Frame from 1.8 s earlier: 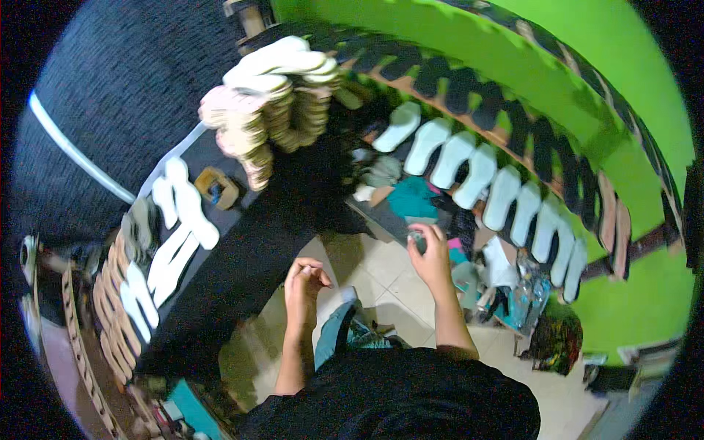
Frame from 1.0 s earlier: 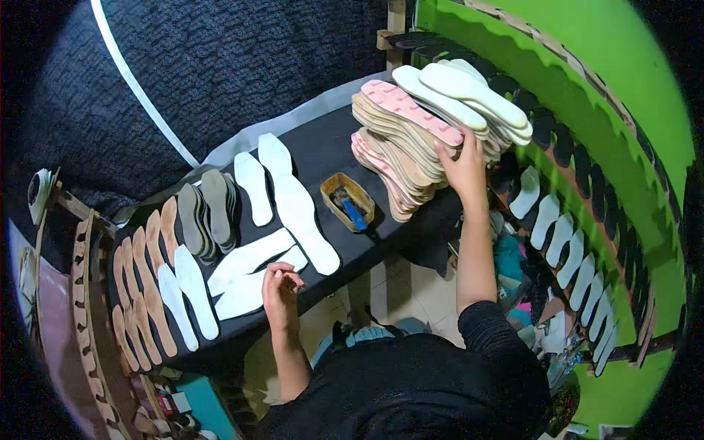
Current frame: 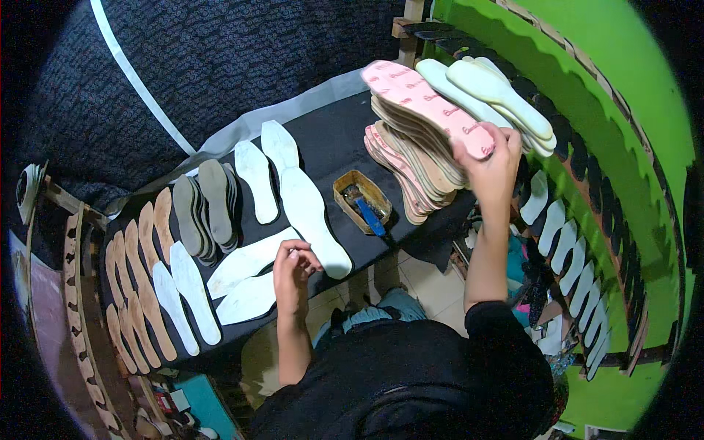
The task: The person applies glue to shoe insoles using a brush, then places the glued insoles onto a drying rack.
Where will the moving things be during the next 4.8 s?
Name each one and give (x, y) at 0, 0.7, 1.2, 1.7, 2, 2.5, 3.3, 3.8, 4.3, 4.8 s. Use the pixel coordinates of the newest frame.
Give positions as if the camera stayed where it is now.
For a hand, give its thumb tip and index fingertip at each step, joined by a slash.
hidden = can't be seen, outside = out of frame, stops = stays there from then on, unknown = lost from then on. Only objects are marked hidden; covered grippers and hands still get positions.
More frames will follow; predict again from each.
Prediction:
pink insole with red lettering: (427, 104) (285, 238) (298, 239) (299, 238) (312, 233) (287, 237) (287, 229) (266, 234) (280, 232) (303, 231)
blue-handled glue brush: (365, 211) (365, 211) (372, 204) (387, 195) (335, 187) (340, 286) (314, 220) (323, 279) (323, 246) (313, 195)
left hand: (293, 250)/(303, 243) (260, 256)/(298, 232) (271, 251)/(311, 237) (273, 248)/(316, 239) (282, 247)/(335, 243) (264, 252)/(306, 241) (261, 250)/(307, 237) (247, 254)/(280, 235) (258, 249)/(293, 232) (274, 247)/(315, 232)
right hand: (455, 145)/(485, 129) (366, 257)/(372, 216) (396, 216)/(385, 204) (414, 205)/(404, 193) (377, 209)/(370, 198) (366, 294)/(359, 285) (355, 233)/(350, 223) (351, 294)/(348, 283) (352, 274)/(346, 267) (343, 228)/(342, 212)

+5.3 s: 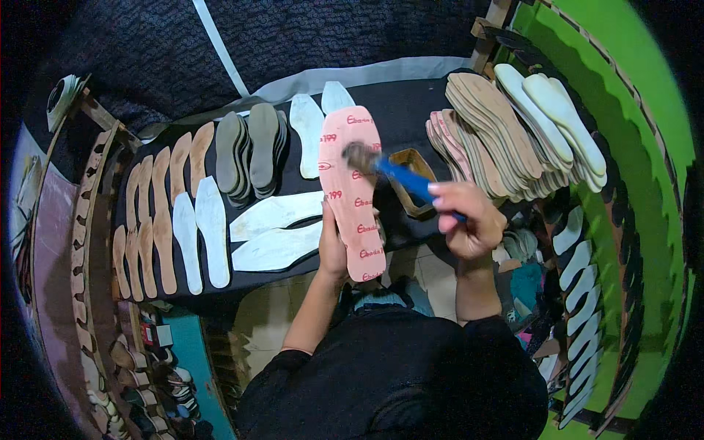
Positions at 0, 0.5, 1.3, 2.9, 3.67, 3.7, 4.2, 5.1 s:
pink insole with red lettering: (353, 192) (328, 194) (302, 196) (358, 205) (348, 201) (349, 201) (426, 212) (599, 395)
blue-handled glue brush: (399, 176) (378, 254) (384, 261) (396, 142) (419, 180) (420, 181) (425, 186) (433, 196)
left hand: (318, 203)/(367, 202) (302, 204)/(344, 199) (281, 214)/(316, 193) (324, 213)/(362, 209) (318, 210)/(361, 207) (319, 209)/(362, 207) (401, 219)/(411, 200) (552, 388)/(554, 379)
right hand: (434, 214)/(439, 198) (407, 292)/(408, 280) (414, 292)/(414, 279) (416, 192)/(421, 179) (440, 193)/(434, 183) (438, 195)/(431, 185) (462, 271)/(486, 238) (567, 421)/(583, 423)

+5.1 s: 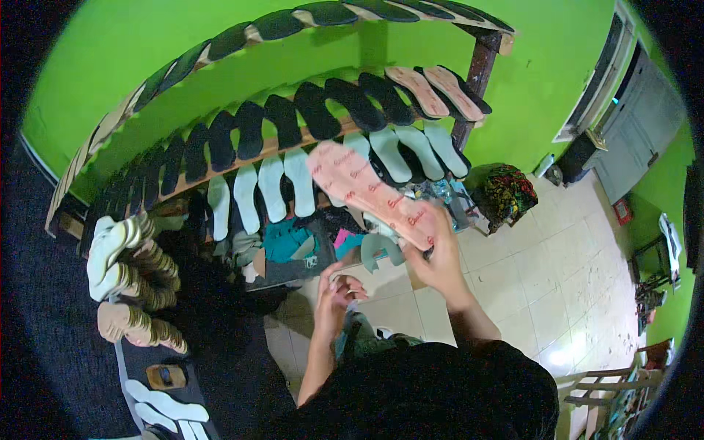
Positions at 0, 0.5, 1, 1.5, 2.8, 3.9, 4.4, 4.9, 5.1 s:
pink insole with red lettering: (368, 192) (390, 92) (384, 91) (386, 94) (386, 94) hidden hidden hidden hidden
tan insole: (124, 321) (124, 321) (124, 321) (124, 321) (116, 318) (156, 422) (184, 437) (178, 425) (178, 426)
left hand: (336, 283)/(341, 262) (285, 219)/(291, 206) (279, 194)/(283, 183) (284, 222)/(289, 212) (185, 430)/(187, 425) (158, 439)/(143, 410) outside/(165, 431) outside/(158, 417) outside/(159, 417)
right hand: (405, 242)/(422, 204) (394, 120)/(419, 98) (391, 118)/(415, 104) (398, 150)/(415, 124) (127, 323)/(116, 294) (164, 418)/(147, 411) (183, 383)/(160, 382) (167, 366)/(157, 371) (161, 363)/(152, 371)

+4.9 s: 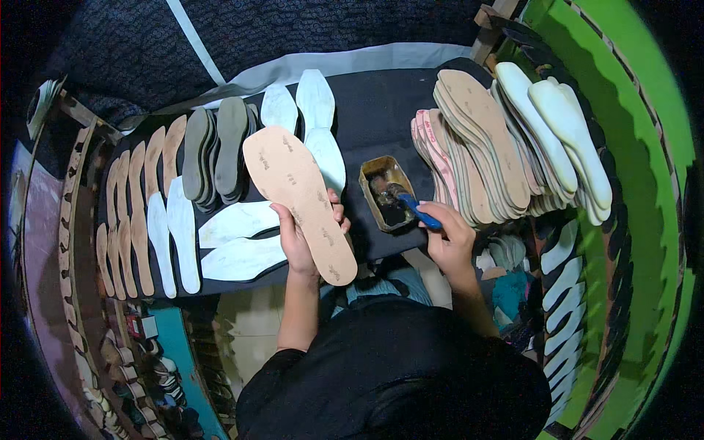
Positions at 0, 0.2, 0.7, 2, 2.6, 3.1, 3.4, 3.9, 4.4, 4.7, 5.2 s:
blue-handled glue brush: (411, 206) (418, 205) (423, 184) (405, 199) (385, 263) (369, 248) (372, 276) (416, 232) (393, 209) (397, 215) (397, 215)
tan insole: (301, 202) (300, 206) (331, 207) (341, 205) (299, 194) (293, 198) (287, 199) (273, 199) (295, 176) (329, 172) (452, 195)
left hand: (269, 203)/(318, 180) (270, 205)/(320, 184) (304, 202)/(357, 196) (315, 200)/(366, 197) (278, 203)/(319, 178) (271, 204)/(306, 177) (266, 203)/(303, 177) (247, 204)/(272, 175) (265, 181)/(301, 164) (302, 173)/(342, 163) (437, 212)/(424, 172)
right hand: (431, 222)/(424, 206) (442, 221)/(431, 206) (444, 220)/(441, 192) (427, 229)/(424, 215) (411, 281)/(399, 270) (395, 274)/(388, 263) (397, 292)/(388, 284) (436, 250)/(430, 238) (410, 231)/(395, 222) (422, 245)/(409, 231) (448, 289)/(505, 242)

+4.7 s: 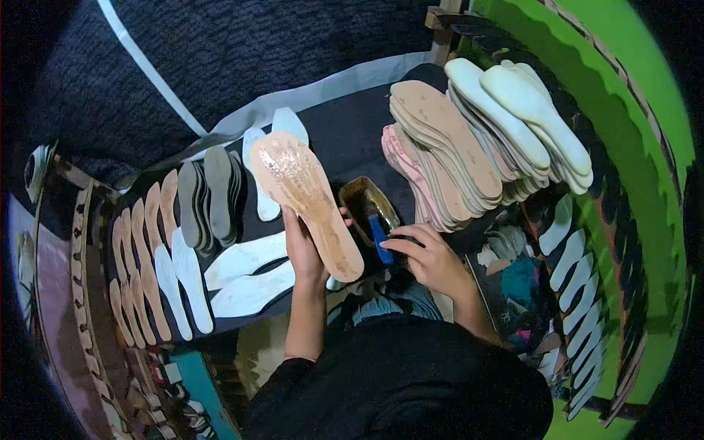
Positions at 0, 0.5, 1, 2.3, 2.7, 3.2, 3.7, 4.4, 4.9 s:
tan insole: (307, 203) (415, 202) (591, 290) (634, 346) (634, 346) (634, 346) hidden hidden hidden
tan insole: (449, 135) (449, 135) (449, 135) (449, 135) (449, 135) (449, 135) (437, 112) (276, 224) (296, 228)
left hand: (282, 209)/(318, 194) (404, 222)/(389, 186) (554, 296)/(562, 282) (510, 304)/(522, 316) (422, 306)/(448, 307) (307, 270)/(337, 266) (305, 238)/(326, 230) (253, 240)/(303, 219) (271, 238)/(324, 226)
right hand: (406, 255)/(389, 243) (435, 291)/(481, 235) (571, 356)/(601, 344) (628, 340)/(639, 338) (555, 278)/(572, 259) (457, 167)/(492, 138) (462, 162)/(489, 134) (383, 279)/(361, 222) (395, 243)/(385, 228)

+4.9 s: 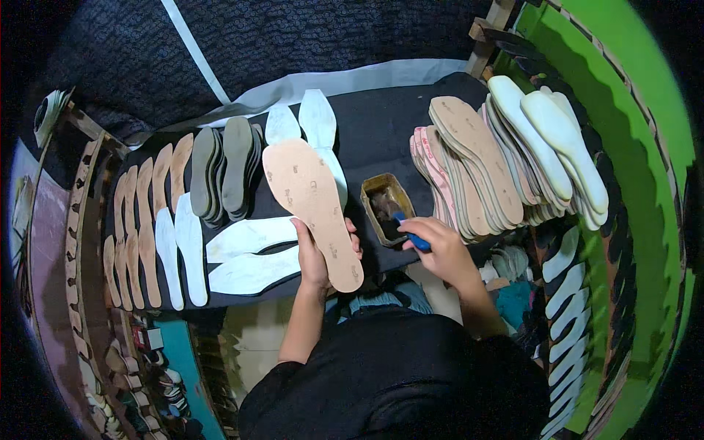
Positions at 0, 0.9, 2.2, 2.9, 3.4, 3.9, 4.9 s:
blue-handled glue brush: (407, 230) (356, 242) (352, 215) (360, 261) (358, 255) (384, 278) (378, 215)
tan insole: (315, 212) (335, 219) (307, 208) (289, 199) (272, 204) (275, 207) (311, 208)
left hand: (288, 218)/(344, 216) (305, 229)/(359, 241) (285, 219)/(342, 221) (269, 212)/(320, 202) (252, 225)/(292, 196) (256, 224)/(298, 198) (290, 223)/(345, 215)
right hand: (412, 245)/(406, 228) (373, 269)/(369, 257) (372, 251)/(362, 235) (381, 291)/(372, 279) (385, 287)/(372, 276) (405, 298)/(392, 289) (402, 249)/(392, 233)

